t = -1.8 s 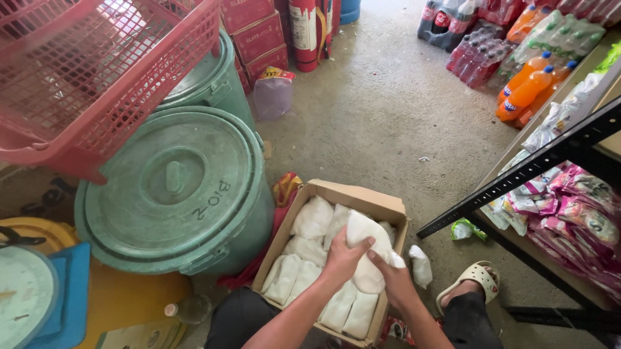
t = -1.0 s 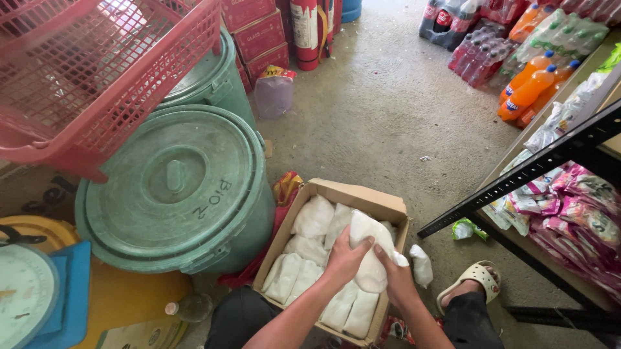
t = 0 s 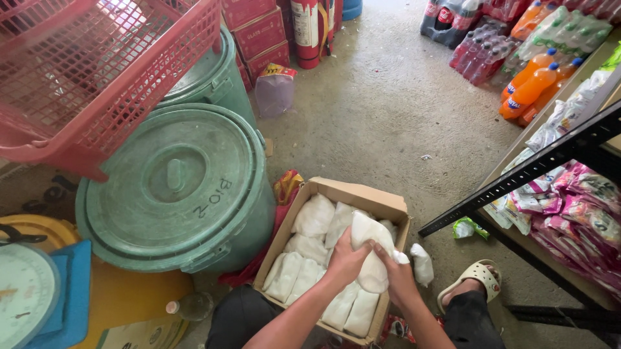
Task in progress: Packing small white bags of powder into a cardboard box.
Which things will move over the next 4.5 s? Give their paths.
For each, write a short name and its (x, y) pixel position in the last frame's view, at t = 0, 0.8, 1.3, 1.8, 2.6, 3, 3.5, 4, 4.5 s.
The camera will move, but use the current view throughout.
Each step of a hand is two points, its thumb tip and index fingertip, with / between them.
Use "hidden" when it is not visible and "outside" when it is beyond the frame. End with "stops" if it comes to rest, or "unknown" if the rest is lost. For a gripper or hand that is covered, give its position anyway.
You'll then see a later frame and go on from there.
small white bag of powder: (372, 249) (374, 251) (370, 266) (316, 264) (307, 279) stops
left hand: (372, 241)/(368, 230) (374, 243)/(368, 230) (365, 262)/(358, 256) (322, 253)/(311, 244) (351, 236)/(373, 239) (372, 246)/(392, 245) (409, 295)/(404, 255) (408, 293)/(402, 257) (405, 290)/(402, 253)
right hand: (378, 247)/(371, 241) (380, 248)/(373, 241) (374, 257)/(378, 254) (370, 268)/(373, 248) (359, 265)/(361, 239) (384, 252)/(379, 229) (385, 238)/(360, 242) stops

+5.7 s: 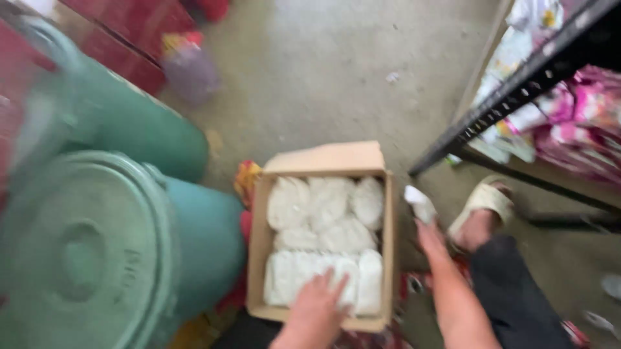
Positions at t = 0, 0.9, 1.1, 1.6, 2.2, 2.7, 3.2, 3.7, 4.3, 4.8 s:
small white bag of powder: (420, 205) outside outside outside outside outside outside outside outside outside
left hand: (345, 305)/(342, 272) outside/(352, 304) outside/(349, 300) (329, 273)/(324, 251) (295, 271)/(326, 257) (330, 273)/(328, 252) (308, 261)/(314, 254) (306, 259)/(315, 254) (342, 282)/(343, 264) (349, 299)/(351, 269)
right hand: (415, 222)/(425, 216) (408, 272)/(406, 242) (388, 276)/(368, 247) (344, 278)/(342, 242) (358, 280)/(341, 270) (338, 312)/(336, 275) (325, 319)/(322, 285) (325, 313)/(324, 283) (339, 294)/(338, 275) (349, 287)/(346, 276)

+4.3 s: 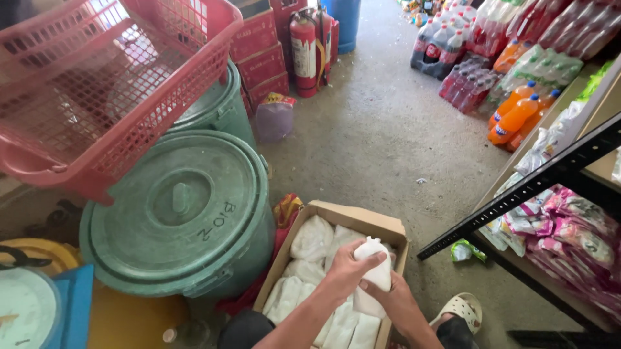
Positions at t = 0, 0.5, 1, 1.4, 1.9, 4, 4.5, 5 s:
small white bag of powder: (374, 273) (378, 278) (378, 283) (378, 283) (376, 283) hidden hidden (416, 277)
left hand: (383, 256)/(382, 250) (388, 263)/(389, 251) (391, 266)/(396, 261) stops

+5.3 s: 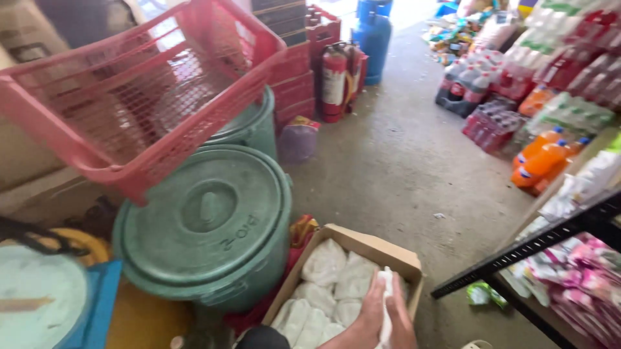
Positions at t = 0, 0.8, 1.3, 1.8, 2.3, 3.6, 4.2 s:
small white bag of powder: (386, 305) (376, 318) (387, 304) (352, 268) (325, 331) (322, 320) hidden
left hand: (382, 281)/(382, 269) (375, 301)/(372, 292) (380, 311)/(382, 312) (351, 278)/(340, 265) outside/(317, 323) outside/(317, 329) (377, 347)/(376, 327)
right hand: (396, 313)/(396, 295) (386, 296)/(381, 288) (388, 297)/(383, 295) (395, 279)/(400, 264) (390, 286)/(395, 268) outside outside

